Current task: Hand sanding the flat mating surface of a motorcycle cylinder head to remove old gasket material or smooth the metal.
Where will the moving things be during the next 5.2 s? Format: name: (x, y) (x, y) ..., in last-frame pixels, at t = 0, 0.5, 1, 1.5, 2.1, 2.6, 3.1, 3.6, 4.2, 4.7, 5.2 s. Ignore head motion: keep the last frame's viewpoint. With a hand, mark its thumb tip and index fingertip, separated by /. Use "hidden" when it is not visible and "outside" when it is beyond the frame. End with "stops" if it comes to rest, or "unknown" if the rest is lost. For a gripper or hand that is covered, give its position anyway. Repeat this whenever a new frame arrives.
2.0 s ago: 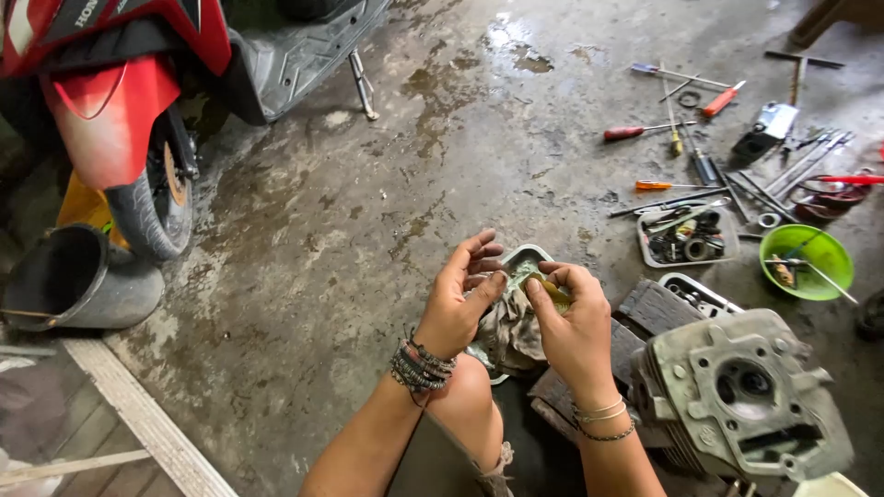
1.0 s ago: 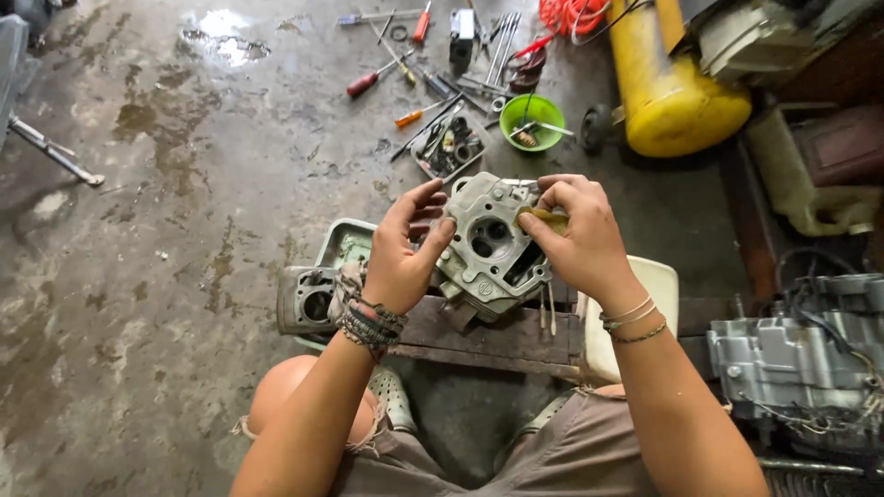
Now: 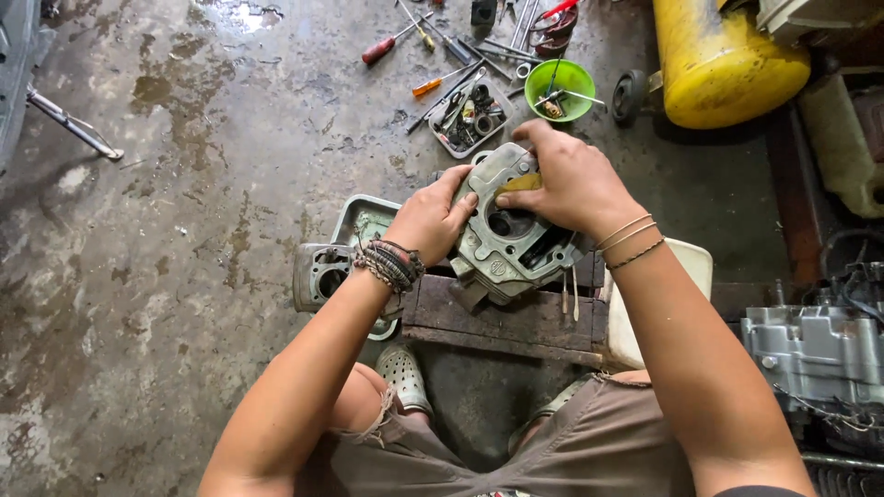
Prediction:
right hand: (504, 205)/(515, 139) (509, 205)/(515, 139) (508, 198)/(515, 139) (509, 197)/(516, 137) (506, 192)/(517, 139) (504, 199)/(514, 142) (506, 199)/(514, 145) (504, 195)/(515, 149) (514, 185)/(519, 147) (505, 201)/(517, 145) (510, 181)/(520, 141)

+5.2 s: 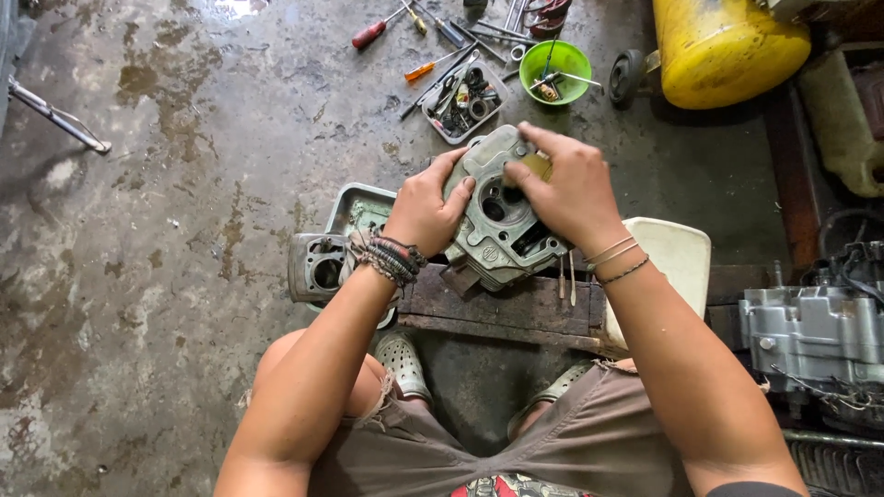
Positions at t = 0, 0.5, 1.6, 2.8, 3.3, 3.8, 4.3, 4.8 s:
folded yellow sandpaper piece: (532, 167) (532, 170) (505, 192) (498, 195) (528, 183) (517, 213) (533, 173) (488, 230)
left hand: (470, 179)/(474, 146) (469, 182)/(464, 140) (513, 257)/(462, 150) (510, 256)/(461, 151) (498, 204)/(503, 169) (491, 195)/(491, 187) (491, 210)/(478, 155) (495, 270)/(452, 162)
right hand: (505, 166)/(515, 126) (525, 153)/(532, 152) (499, 187)/(515, 175) (488, 191)/(508, 175) (516, 168)/(533, 149) (496, 187)/(501, 173) (536, 171)/(525, 188) (486, 236)/(488, 208)

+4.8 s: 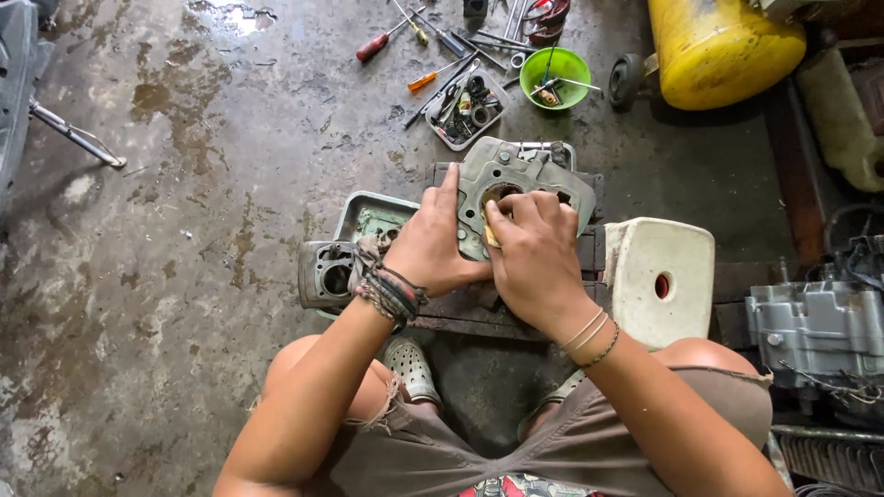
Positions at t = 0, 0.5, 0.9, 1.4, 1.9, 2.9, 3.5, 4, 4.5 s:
left hand: (498, 268)/(454, 165) (493, 262)/(452, 168) (493, 256)/(450, 173) (491, 280)/(461, 147) (502, 279)/(461, 174) (501, 277)/(478, 162) (508, 276)/(482, 160) (509, 273)/(485, 160) (514, 278)/(485, 161)
right hand: (489, 236)/(490, 208) (480, 237)/(488, 204) (482, 242)/(488, 210) (490, 240)/(495, 206) (494, 251)/(496, 212) (505, 249)/(494, 213) (504, 245)/(499, 208) (503, 238)/(498, 208) (509, 236)/(505, 202)

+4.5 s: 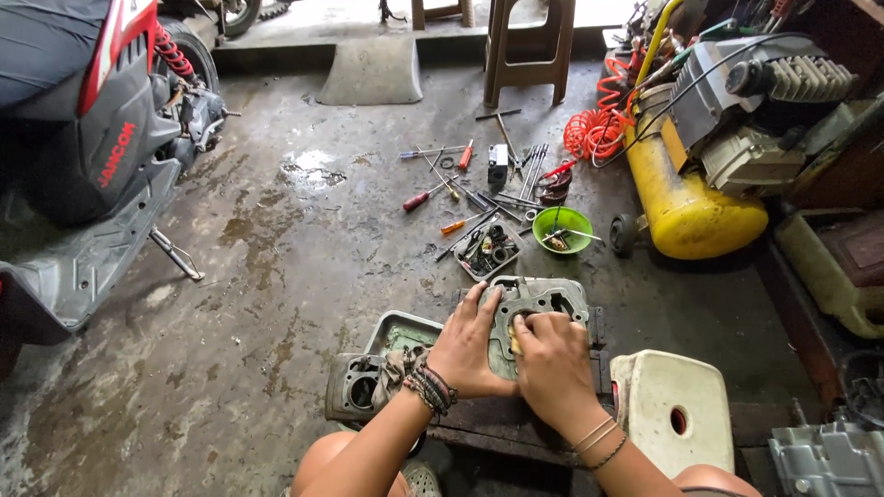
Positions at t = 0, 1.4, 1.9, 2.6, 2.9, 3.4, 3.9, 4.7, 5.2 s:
folded yellow sandpaper piece: (515, 340) (513, 344) (512, 349) (515, 345) (516, 351) (558, 318) (519, 351) (516, 336) (516, 350)
right hand: (520, 351)/(517, 322) (515, 356)/(517, 324) (517, 360)/(513, 330) (514, 350)/(512, 323) (515, 355)/(512, 331) (556, 324)/(552, 300) (523, 364)/(511, 335) (513, 348)/(517, 324) (515, 361)/(517, 337)

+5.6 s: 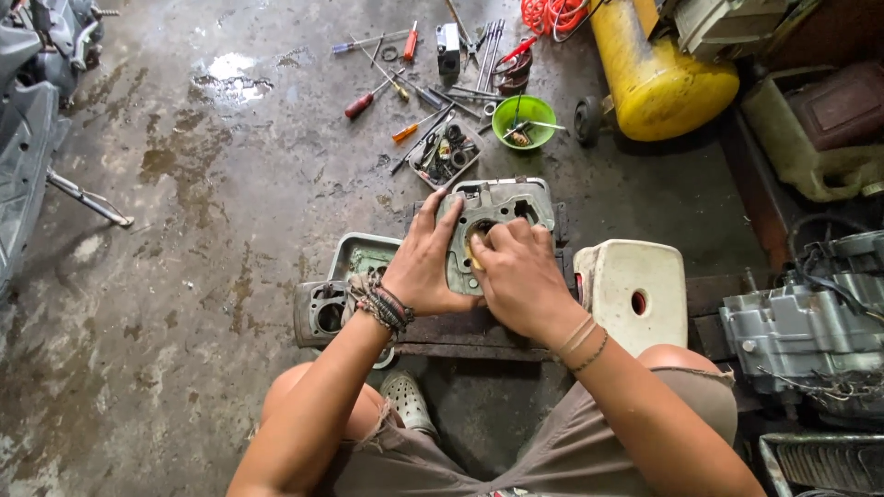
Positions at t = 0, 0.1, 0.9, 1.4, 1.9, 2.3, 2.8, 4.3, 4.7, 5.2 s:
folded yellow sandpaper piece: (474, 254) (475, 248) (475, 254) (473, 258) (475, 251) (480, 260) (475, 254) (497, 241) (481, 261) (482, 248)
right hand: (475, 266)/(475, 243) (475, 263)/(477, 235) (475, 266)/(476, 240) (474, 269)/(472, 242) (476, 263)/(475, 238) (478, 268)/(476, 253) (478, 265)/(474, 239) (500, 252)/(491, 232) (482, 272)/(477, 244) (484, 259)/(477, 236)

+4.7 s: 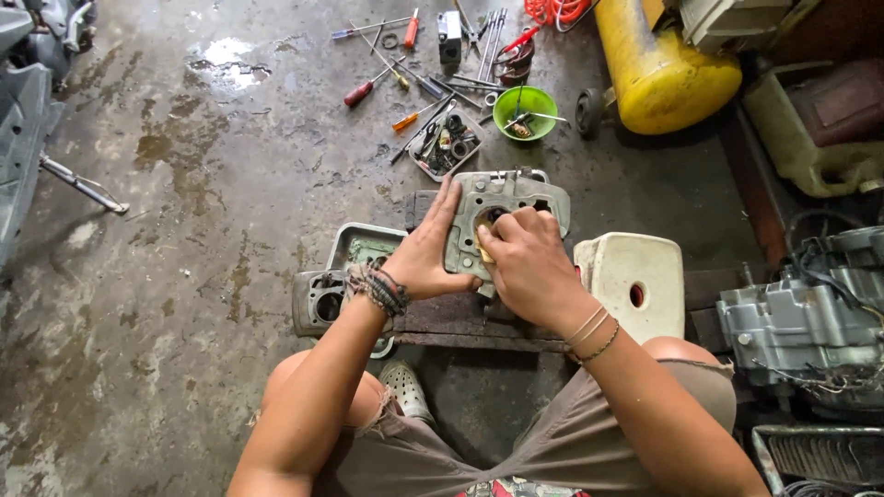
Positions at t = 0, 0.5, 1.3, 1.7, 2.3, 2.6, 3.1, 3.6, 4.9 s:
right hand: (486, 260)/(481, 232) (488, 247)/(481, 224) (491, 248)/(487, 238) (490, 244)/(485, 229) (488, 249)/(484, 232) (490, 249)/(484, 235) (490, 244)/(484, 227) stops

